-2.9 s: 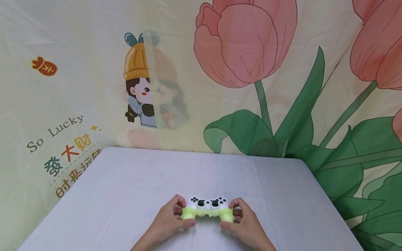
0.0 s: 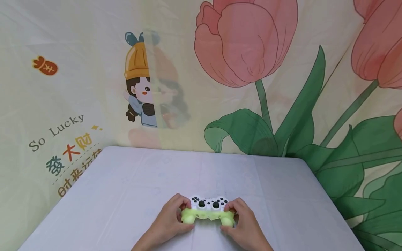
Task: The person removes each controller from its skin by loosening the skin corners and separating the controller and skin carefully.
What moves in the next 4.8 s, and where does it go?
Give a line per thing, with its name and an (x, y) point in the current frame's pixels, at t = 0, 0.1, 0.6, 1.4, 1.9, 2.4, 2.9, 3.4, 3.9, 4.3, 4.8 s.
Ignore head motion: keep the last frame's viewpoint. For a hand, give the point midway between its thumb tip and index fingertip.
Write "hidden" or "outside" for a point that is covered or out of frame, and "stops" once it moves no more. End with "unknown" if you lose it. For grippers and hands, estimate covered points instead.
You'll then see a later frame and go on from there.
left hand: (191, 220) (191, 220) (191, 221) (189, 214) (188, 210) (188, 213) (189, 217) (188, 217) (188, 216) (188, 215) (192, 216)
right hand: (222, 222) (222, 223) (222, 224) (222, 216) (224, 214) (224, 217) (225, 219) (224, 219) (225, 218) stops

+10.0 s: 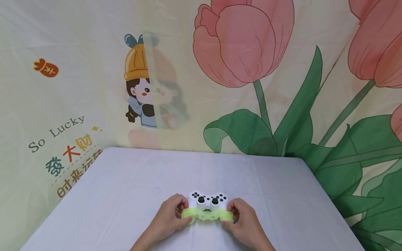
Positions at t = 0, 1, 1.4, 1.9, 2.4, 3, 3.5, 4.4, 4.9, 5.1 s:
light green silicone controller skin: (207, 215) (208, 216) (208, 216) (208, 217) (208, 216) (209, 220) (208, 216) (208, 211) (207, 208) (208, 207)
left hand: (189, 216) (189, 217) (190, 219) (191, 220) (192, 221) (194, 219) (196, 215) (187, 207) (185, 205) (185, 203)
right hand: (224, 219) (225, 219) (224, 218) (225, 217) (225, 216) (226, 219) (217, 216) (223, 208) stops

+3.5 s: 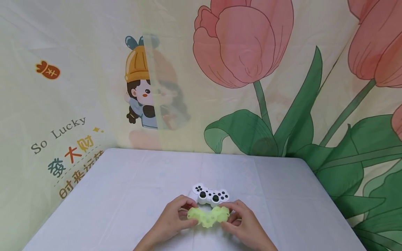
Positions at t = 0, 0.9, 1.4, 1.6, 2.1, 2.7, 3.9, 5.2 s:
light green silicone controller skin: (209, 217) (208, 212) (208, 209) (209, 208) (209, 208) (208, 210) (206, 208) (208, 206)
left hand: (197, 216) (188, 208) (185, 206) (186, 203) (186, 201) (186, 203) (184, 199) (186, 196)
right hand: (217, 216) (223, 209) (226, 211) stops

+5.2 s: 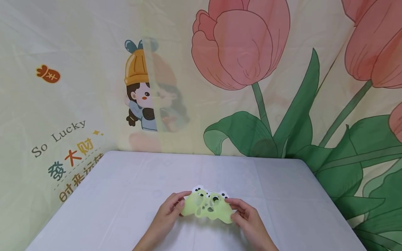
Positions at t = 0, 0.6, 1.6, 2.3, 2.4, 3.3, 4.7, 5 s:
light green silicone controller skin: (207, 208) (207, 211) (258, 205) (272, 209) (273, 210) stops
left hand: (186, 198) (189, 203) (237, 201) (253, 203) (254, 204) (222, 191) (196, 196) (197, 197)
right hand: (226, 209) (222, 208) (278, 205) (290, 211) (290, 212) (274, 204) (220, 202) (219, 204)

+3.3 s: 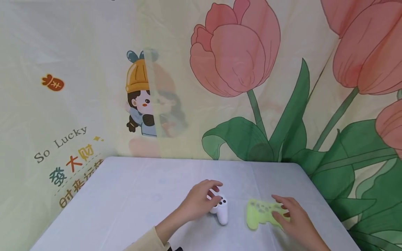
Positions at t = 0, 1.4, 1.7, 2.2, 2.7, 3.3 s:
white game controller: (215, 204) (208, 203) (208, 202) (213, 199) (235, 184) (261, 177)
left hand: (220, 193) (195, 199) (196, 200) (199, 197) (221, 184) (246, 177)
right hand: (270, 206) (218, 205) (217, 206) (222, 202) (246, 187) (269, 180)

